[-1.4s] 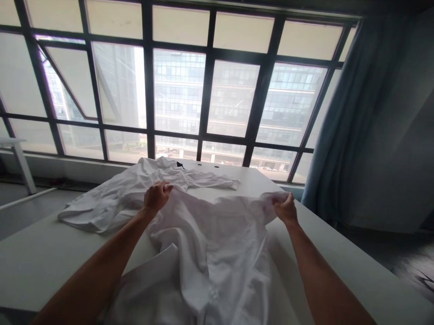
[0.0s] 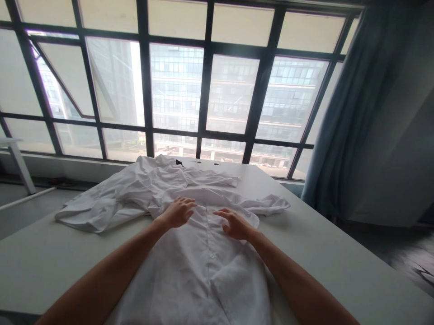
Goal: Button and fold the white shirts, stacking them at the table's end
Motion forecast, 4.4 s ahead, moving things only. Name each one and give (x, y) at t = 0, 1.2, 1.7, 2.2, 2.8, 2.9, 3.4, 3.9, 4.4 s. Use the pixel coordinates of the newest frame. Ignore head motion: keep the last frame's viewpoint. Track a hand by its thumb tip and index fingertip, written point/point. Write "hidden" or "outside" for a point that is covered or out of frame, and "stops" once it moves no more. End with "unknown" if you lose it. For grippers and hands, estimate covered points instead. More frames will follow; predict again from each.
left hand: (189, 212)/(196, 206) (208, 222)/(206, 224) (211, 217)/(210, 223) (211, 218)/(210, 224) (212, 218)/(208, 225) (212, 218)/(208, 225) (214, 216)/(207, 226) (208, 218)/(208, 221) (208, 223)/(208, 225)
right hand: (223, 225)/(212, 214) (213, 219)/(215, 222) (214, 215)/(213, 218) (211, 219)/(213, 221) (213, 219)/(212, 220) (214, 220)/(212, 220) (208, 223)/(211, 222) (213, 219)/(214, 222) (209, 218)/(211, 223)

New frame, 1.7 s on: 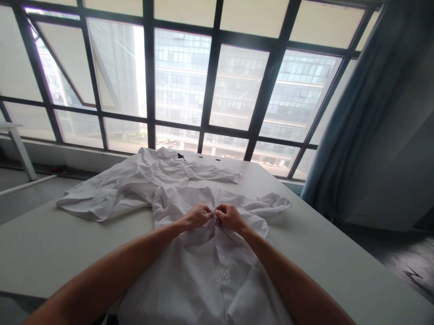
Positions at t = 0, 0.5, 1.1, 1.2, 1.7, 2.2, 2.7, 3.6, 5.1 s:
left hand: (213, 214)/(211, 219) (213, 214)/(211, 220) (214, 214)/(209, 221) (214, 214)/(209, 221) (217, 213)/(209, 222) (210, 214)/(209, 218) (209, 219)/(210, 221) (208, 222)/(207, 221) (209, 216)/(207, 222)
right hand: (216, 212)/(215, 215) (213, 215)/(215, 218) (216, 215)/(214, 217) (216, 217)/(214, 216) (210, 219)/(213, 218) (215, 215)/(216, 219) (211, 215)/(213, 220) (217, 214)/(222, 219) (218, 218)/(220, 222)

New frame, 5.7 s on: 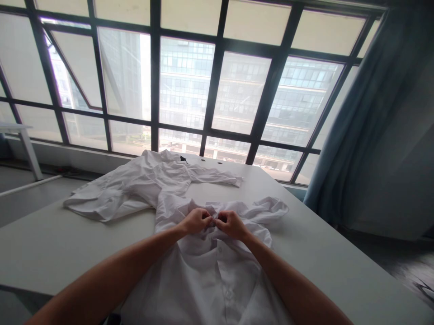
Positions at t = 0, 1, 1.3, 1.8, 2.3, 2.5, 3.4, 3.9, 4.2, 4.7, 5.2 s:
left hand: (212, 218)/(210, 224) (216, 217)/(212, 225) (215, 217)/(212, 224) (213, 218)/(214, 222) (202, 221)/(200, 203) (196, 206)/(193, 198) (205, 209)/(202, 203) (208, 210)/(204, 215) (201, 211)/(197, 211) (201, 205)/(200, 209) (208, 200)/(206, 202)
right hand: (215, 220)/(220, 226) (213, 221)/(213, 223) (214, 221)/(212, 222) (217, 220)/(215, 223) (229, 219)/(233, 212) unknown

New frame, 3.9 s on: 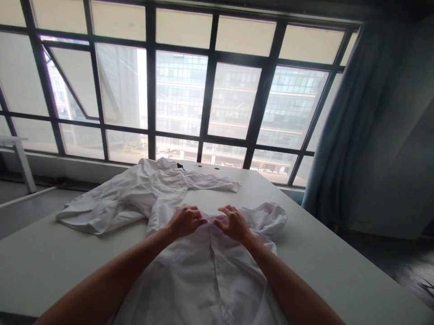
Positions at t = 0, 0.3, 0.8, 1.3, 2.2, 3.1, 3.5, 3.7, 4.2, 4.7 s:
left hand: (204, 217)/(200, 222) (198, 219)/(193, 218) (198, 212)/(197, 216) (203, 207)/(202, 209) (195, 210)/(195, 216) (199, 211)/(202, 213) (213, 223)/(214, 222) (213, 223)/(215, 220) (212, 229)/(213, 229) (212, 230)/(215, 229)
right hand: (215, 220)/(218, 214) (221, 214)/(219, 217) (211, 220)/(220, 224) (217, 216)/(225, 224) (229, 222)/(231, 224) (222, 229)/(223, 224) (221, 216)/(222, 207) stops

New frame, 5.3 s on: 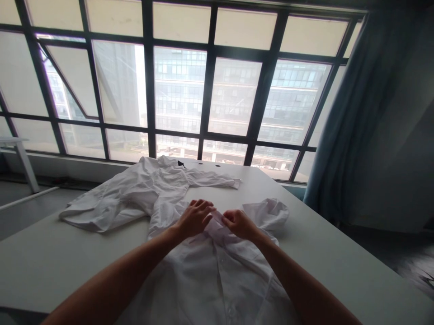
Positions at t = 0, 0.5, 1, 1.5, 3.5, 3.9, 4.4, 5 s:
white button-up shirt: (212, 266) (212, 267) (214, 269) (217, 266) (211, 239) (210, 239) (208, 237) (208, 226)
left hand: (211, 217)/(218, 212) (202, 207)/(202, 210) (187, 202)/(192, 197) (180, 200)/(180, 200) (133, 197)/(133, 196) (110, 169)/(108, 158) (183, 208)/(183, 201) (199, 188)/(200, 181)
right hand: (221, 219)/(222, 226) (224, 222)/(222, 221) (244, 210)/(238, 207) (262, 210)/(260, 210) (293, 214)/(292, 215) (308, 197)/(317, 192) (225, 211)/(228, 202) (217, 187)/(218, 182)

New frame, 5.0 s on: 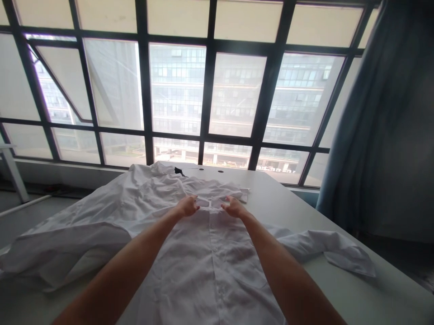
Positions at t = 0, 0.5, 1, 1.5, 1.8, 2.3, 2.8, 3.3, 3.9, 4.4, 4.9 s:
white button-up shirt: (211, 262) (210, 266) (212, 279) (212, 249) (212, 242) (212, 277) (215, 303) (215, 291) (216, 292) (215, 299) (216, 307)
left hand: (198, 208)/(199, 197) (200, 219)/(202, 218) (193, 224)/(190, 221) (199, 190)/(200, 187) (201, 185)/(200, 174) (192, 251)/(193, 231) (172, 285)/(179, 250) (136, 224)/(129, 233) (123, 236)/(121, 235) (129, 218)/(133, 204) (180, 270)/(182, 275)
right hand: (221, 206)/(222, 198) (213, 213)/(219, 217) (226, 228)/(231, 227) (226, 197)/(228, 195) (220, 189)/(226, 181) (229, 256)/(228, 253) (302, 310)/(328, 317) (273, 278)/(269, 270) (274, 278)/(271, 271) (274, 278)/(271, 269) (263, 259)/(258, 253)

